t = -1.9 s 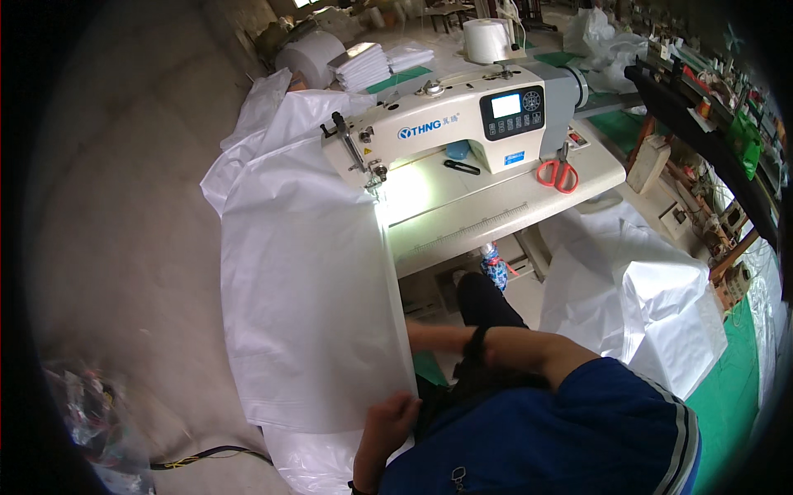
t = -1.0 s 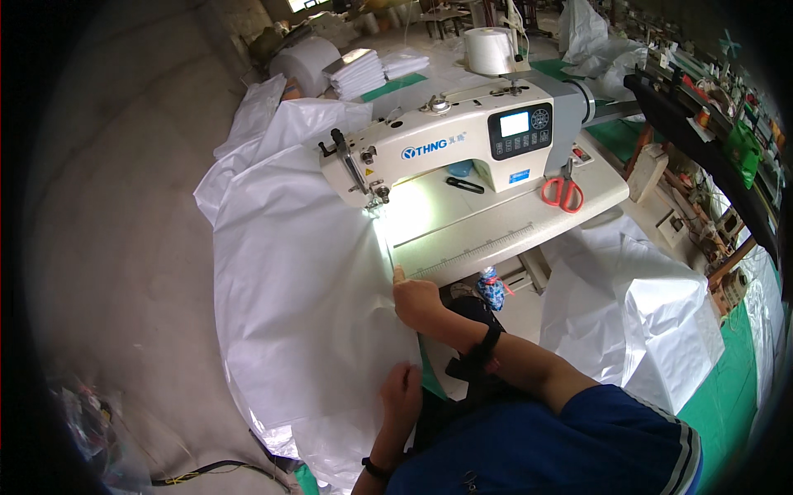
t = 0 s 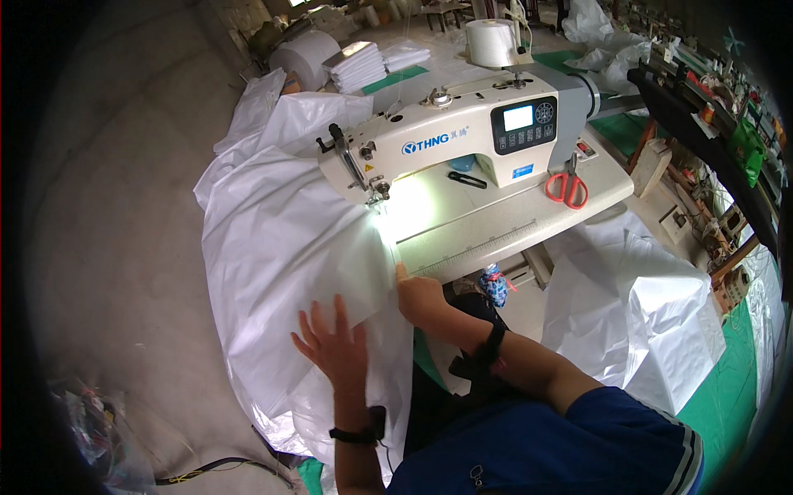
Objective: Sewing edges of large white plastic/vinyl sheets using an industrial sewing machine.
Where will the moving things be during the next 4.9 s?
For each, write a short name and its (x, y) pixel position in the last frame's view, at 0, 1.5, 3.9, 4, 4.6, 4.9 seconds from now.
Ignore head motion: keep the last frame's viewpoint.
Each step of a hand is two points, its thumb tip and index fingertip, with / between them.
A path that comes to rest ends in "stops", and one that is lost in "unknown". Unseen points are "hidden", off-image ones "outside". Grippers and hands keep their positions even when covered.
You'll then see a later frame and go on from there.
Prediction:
large white plastic sheet: (304, 287) (299, 281) (313, 312) (312, 312) (302, 305) (303, 307)
left hand: (356, 328)/(338, 303) (324, 268)/(302, 254) (238, 356)/(228, 363) (235, 369)/(226, 377) (251, 330)/(258, 337) (257, 422)/(270, 431)
right hand: (408, 292)/(407, 262) (391, 241)/(390, 243) (427, 364)/(421, 366) (426, 371)/(422, 372) (362, 247)/(361, 252) (362, 248)/(359, 254)

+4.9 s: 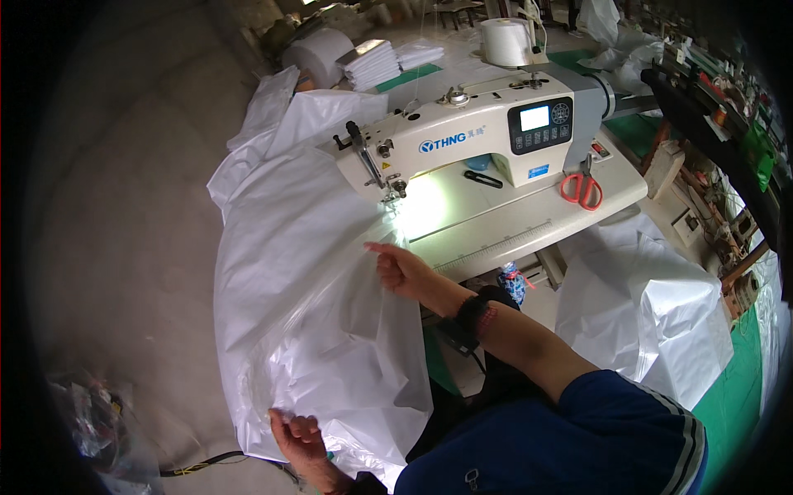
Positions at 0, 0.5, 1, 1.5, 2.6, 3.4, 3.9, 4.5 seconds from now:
large white plastic sheet: (317, 303) (305, 316) (305, 325) (320, 323) (326, 288) (321, 303) (321, 298) (326, 296)
left hand: (268, 416)/(280, 425) (280, 425)/(261, 417) (293, 375)/(289, 376) (341, 459)/(336, 467) (294, 288)/(291, 290) (414, 309)/(412, 317) (330, 267)/(328, 279) (326, 314)/(307, 303)
right hand: (377, 245)/(375, 251) (347, 265)/(351, 271) (373, 371)/(376, 383) (428, 432)/(421, 436) (431, 375)/(430, 369) (433, 298)/(438, 298) (378, 267)/(370, 276) (444, 338)/(457, 337)

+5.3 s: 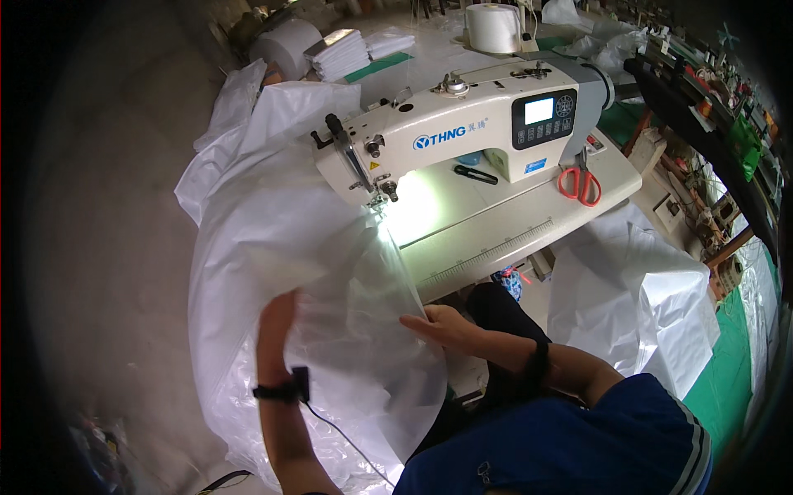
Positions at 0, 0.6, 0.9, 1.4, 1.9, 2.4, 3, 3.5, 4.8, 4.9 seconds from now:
large white plastic sheet: (310, 303) (318, 289) (315, 266) (309, 295) (303, 319) (301, 325) (319, 335) (309, 321) (302, 331) (303, 333)
left hand: (309, 313)/(311, 305) (310, 317)/(307, 302) (296, 287)/(297, 295) (290, 276)/(289, 280) (388, 287)/(396, 263) (218, 344)/(211, 320) (261, 417)/(266, 411) (426, 451)/(422, 431) (406, 376)/(379, 364) (403, 380)/(376, 368)
right hand: (411, 323)/(416, 333) (414, 322)/(413, 329) (409, 324)/(407, 332) (419, 336)/(417, 347) (418, 314)/(423, 294) (428, 324)/(422, 285) (410, 311)/(404, 284) (397, 219)/(404, 218) (386, 403)/(374, 408) (392, 401)/(379, 407)

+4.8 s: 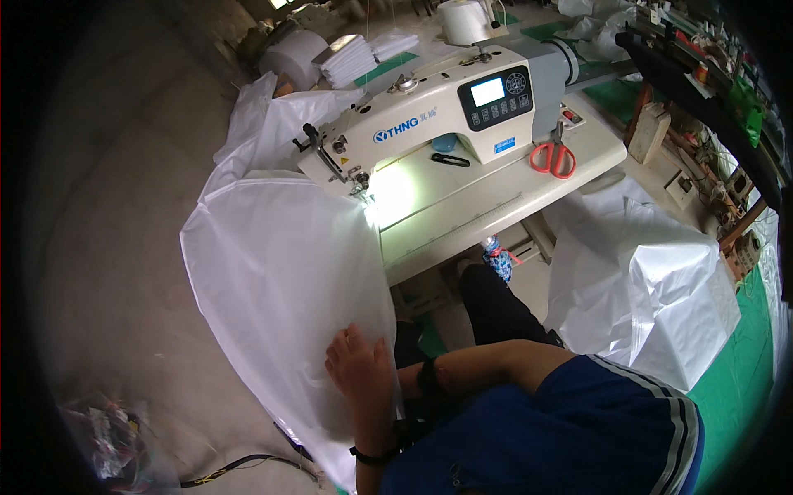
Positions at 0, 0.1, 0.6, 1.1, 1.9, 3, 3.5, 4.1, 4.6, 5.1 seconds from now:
left hand: (381, 342)/(357, 330) (379, 345)/(355, 333) (412, 349)/(386, 328) (358, 350)/(356, 346) (384, 341)/(383, 338) (409, 341)/(404, 338) (409, 327)/(398, 322) (428, 327)/(420, 325) (417, 315)/(414, 312) (410, 309)/(408, 311)
right hand: (375, 374)/(367, 380) (379, 371)/(370, 379) (417, 332)/(413, 331) (420, 317)/(425, 304) (412, 366)/(412, 369) (426, 367)/(427, 365) (428, 362)/(426, 364) (382, 224)/(381, 220) (383, 228)/(383, 220) (401, 271)/(395, 282)

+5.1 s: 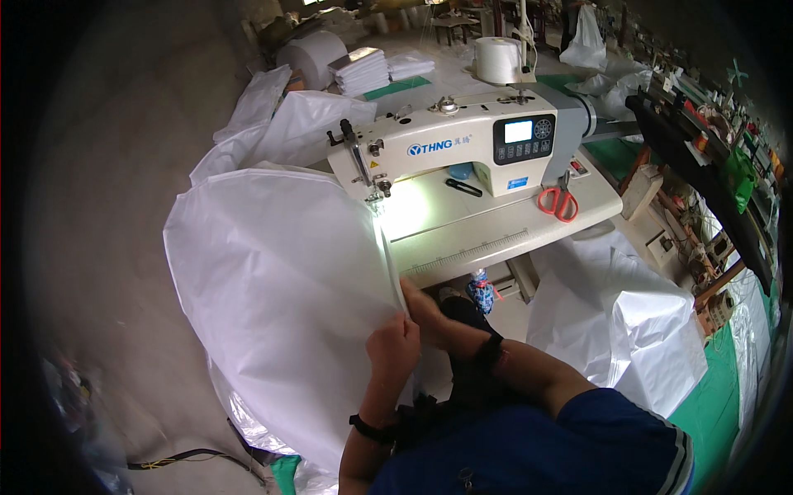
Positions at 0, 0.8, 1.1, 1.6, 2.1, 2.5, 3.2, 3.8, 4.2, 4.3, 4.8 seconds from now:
large white plastic sheet: (287, 299) (283, 300) (284, 291) (279, 277) (284, 269) (275, 252) (279, 257) (288, 286) (283, 287) (287, 286) (305, 227)
left hand: (410, 322)/(406, 324) (408, 326)/(405, 328) (361, 328)/(354, 316) (303, 309)/(288, 293) (290, 269)/(286, 261) (275, 328)/(267, 320) (255, 299)/(252, 287) (295, 323)/(282, 311) (295, 315)/(285, 301) (302, 319)/(290, 307) (374, 398)/(365, 399)
right hand: (398, 286)/(390, 296) (397, 286)/(399, 264) (396, 276)/(398, 268) (384, 247)/(384, 243) (398, 328)/(393, 331) (335, 335)/(328, 332) (309, 328)/(298, 330) (359, 374)/(365, 362) (398, 410)/(391, 423) (401, 374)/(394, 381) (417, 355)/(412, 365)

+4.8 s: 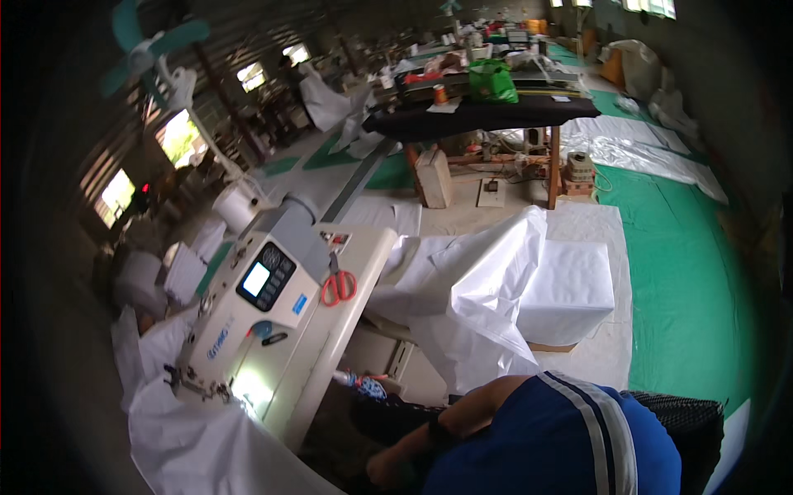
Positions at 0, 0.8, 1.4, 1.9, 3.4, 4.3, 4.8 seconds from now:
large white plastic sheet: (211, 448) (246, 482) (257, 492) (246, 493) outside outside outside
right hand: (363, 470)/(369, 477) (323, 476)/(317, 482) (348, 466)/(351, 470) (287, 465)/(284, 461) outside outside outside

